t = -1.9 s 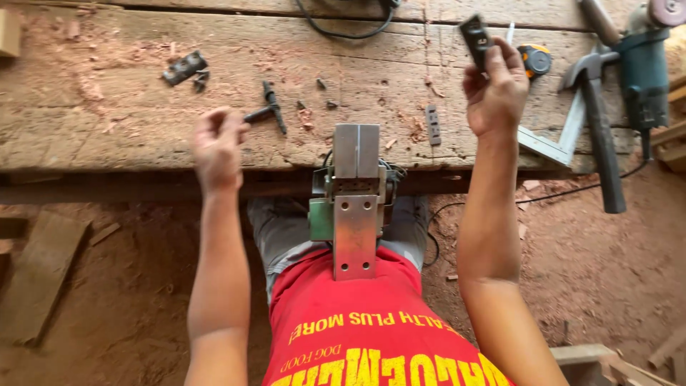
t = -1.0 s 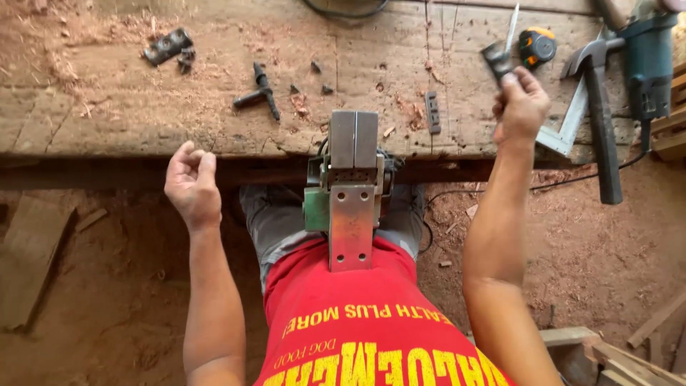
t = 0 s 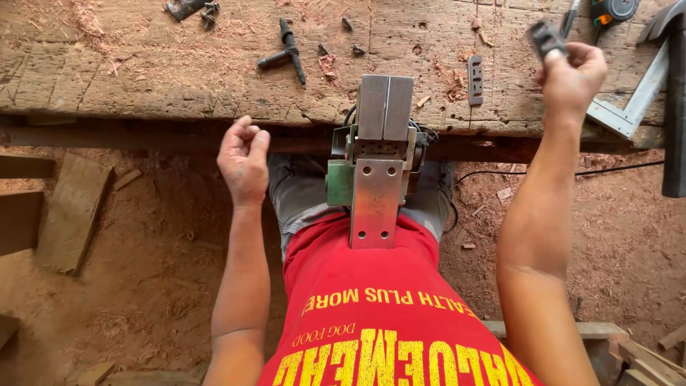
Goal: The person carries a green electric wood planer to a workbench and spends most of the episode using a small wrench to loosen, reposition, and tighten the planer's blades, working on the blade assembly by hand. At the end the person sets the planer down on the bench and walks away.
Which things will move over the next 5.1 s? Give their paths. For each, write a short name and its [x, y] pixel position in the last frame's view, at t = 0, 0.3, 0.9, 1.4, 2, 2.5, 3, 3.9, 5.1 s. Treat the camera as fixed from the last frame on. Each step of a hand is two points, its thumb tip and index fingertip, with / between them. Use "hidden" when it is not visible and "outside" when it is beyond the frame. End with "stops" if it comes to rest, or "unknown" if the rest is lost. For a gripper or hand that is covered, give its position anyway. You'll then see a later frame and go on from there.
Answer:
dark three-hole blade clamp plate: [548, 43] [554, 51] [458, 153] [435, 151] [431, 152] [440, 151] [463, 146] [472, 130] [385, 125]
left hand: [263, 133]/[251, 119] [327, 149]/[320, 132] [350, 154]/[346, 141] [352, 152]/[345, 140] [351, 153]/[344, 139] [351, 151]/[344, 139] [351, 151]/[344, 139] [324, 144]/[328, 136] [359, 133]/[357, 111]
right hand: [549, 56]/[563, 45] [569, 61]/[576, 43] [469, 129]/[463, 113] [407, 152]/[426, 137] [403, 156]/[427, 136] [415, 150]/[431, 137] [471, 140]/[478, 118] [489, 133]/[501, 110] [411, 135]/[424, 121]

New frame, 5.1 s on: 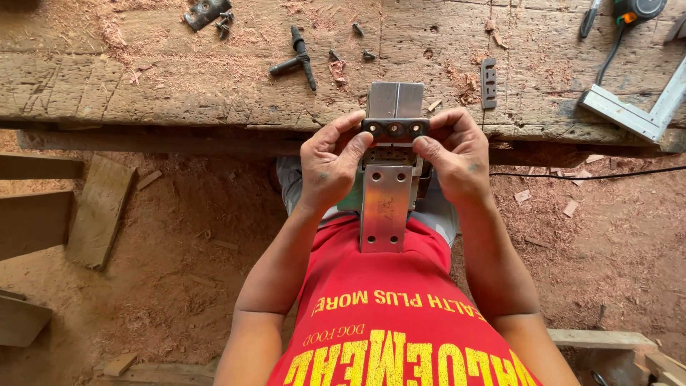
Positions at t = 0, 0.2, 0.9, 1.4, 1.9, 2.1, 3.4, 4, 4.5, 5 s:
dark three-hole blade clamp plate: [394, 129] [394, 122] [291, 161] hidden hidden hidden hidden [373, 147] [386, 150] [388, 158]
left hand: [368, 137]/[366, 115] [368, 132]/[367, 111] [280, 140]/[286, 130] [344, 171]/[355, 164] [345, 182]/[363, 162] [344, 182]/[364, 161] [340, 181]/[360, 165] [354, 144]/[350, 130] [362, 163]/[355, 141] [366, 169]/[363, 156]
right hand: [421, 138]/[433, 125] [419, 135]/[432, 117] [444, 145]/[445, 131] [399, 190]/[411, 160] [394, 195]/[412, 160] [394, 196]/[412, 159] [397, 199]/[417, 158] [400, 178]/[402, 154] [416, 159]/[416, 150] [414, 167]/[419, 156]

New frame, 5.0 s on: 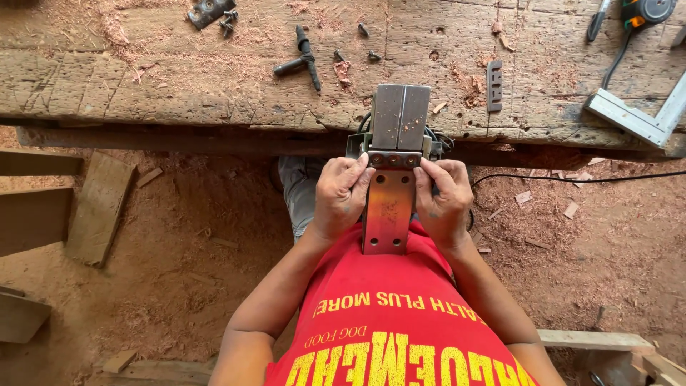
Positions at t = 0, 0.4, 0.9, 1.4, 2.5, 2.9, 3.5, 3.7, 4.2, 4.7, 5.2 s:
small dark bolt: [373, 56] [373, 56] [373, 56] [373, 56] [373, 56] [373, 56] [393, 155] stops
left hand: [371, 171]/[369, 157] [374, 172]/[371, 157] [382, 175]/[371, 151] [383, 173]/[370, 150] [382, 155]/[370, 119] stops
right hand: [419, 169]/[424, 159] [418, 171]/[425, 162] [409, 182]/[423, 164] [398, 192]/[422, 161] [407, 186]/[422, 150] [384, 47]/[380, 44] [408, 157]/[405, 149] [400, 164]/[395, 155] [395, 166]/[397, 155] stops

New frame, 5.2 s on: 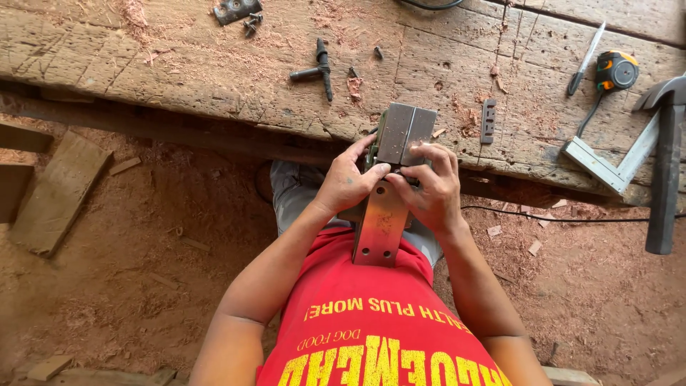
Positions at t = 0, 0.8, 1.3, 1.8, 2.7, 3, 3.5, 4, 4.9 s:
small dark bolt: [378, 53] [378, 53] [378, 53] [378, 53] [411, 142] [422, 174] [415, 174] hidden hidden
right hand: [394, 179]/[402, 170] [395, 177]/[404, 169] [395, 180]/[400, 165] [396, 178]/[404, 169] [427, 46]/[426, 40] [430, 180]/[432, 174] [418, 181]/[418, 174] [414, 186]/[435, 168] [413, 189]/[420, 171]

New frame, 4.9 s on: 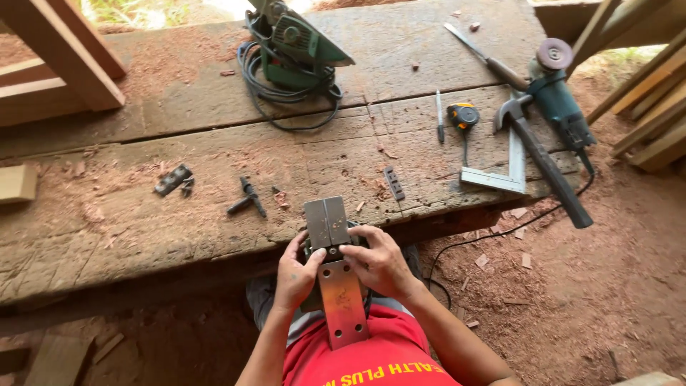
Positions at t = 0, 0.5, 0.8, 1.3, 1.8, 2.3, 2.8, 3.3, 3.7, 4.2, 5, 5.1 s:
small dark bolt: [275, 190] [275, 190] [275, 190] [275, 190] [275, 190] [271, 186] [332, 212] [328, 252] [322, 254] stops
right hand: [346, 261]/[343, 245] [343, 252]/[350, 243] [342, 253]/[350, 243] [345, 253]/[346, 245] [339, 247]/[344, 240] [268, 192]/[269, 179] [333, 218]/[326, 215] [330, 257]/[326, 254] [328, 259]/[319, 255] [328, 263]/[321, 254] [320, 268]/[325, 252] [328, 261]/[324, 256]

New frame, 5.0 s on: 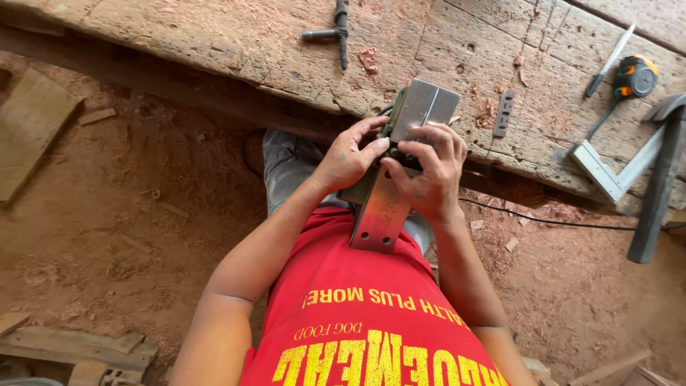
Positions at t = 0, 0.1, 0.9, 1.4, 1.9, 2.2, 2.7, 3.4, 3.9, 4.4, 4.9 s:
dark three-hole blade clamp plate: [399, 154] [400, 155] [411, 159] [410, 158] [412, 161] [414, 158] [415, 162] [408, 159] stops
small dark bolt: [392, 151] [391, 152] [394, 150] [401, 153] [409, 158] [410, 156] hidden hidden hidden hidden hidden
left hand: [385, 142]/[390, 121] [385, 142]/[391, 121] [389, 143]/[393, 120] [390, 164]/[394, 148] [396, 170]/[404, 154] [402, 162]/[399, 151] [396, 165]/[398, 154] [393, 162]/[395, 152] [393, 162]/[397, 149] [395, 160]/[394, 150] [395, 160]/[401, 151]
right hand: [385, 161]/[403, 148] [396, 158]/[399, 151] [395, 157]/[406, 154] [416, 161]/[415, 157] [419, 165]/[421, 159] [422, 164]/[423, 159] [405, 159]/[419, 155] [406, 164]/[415, 156] stops

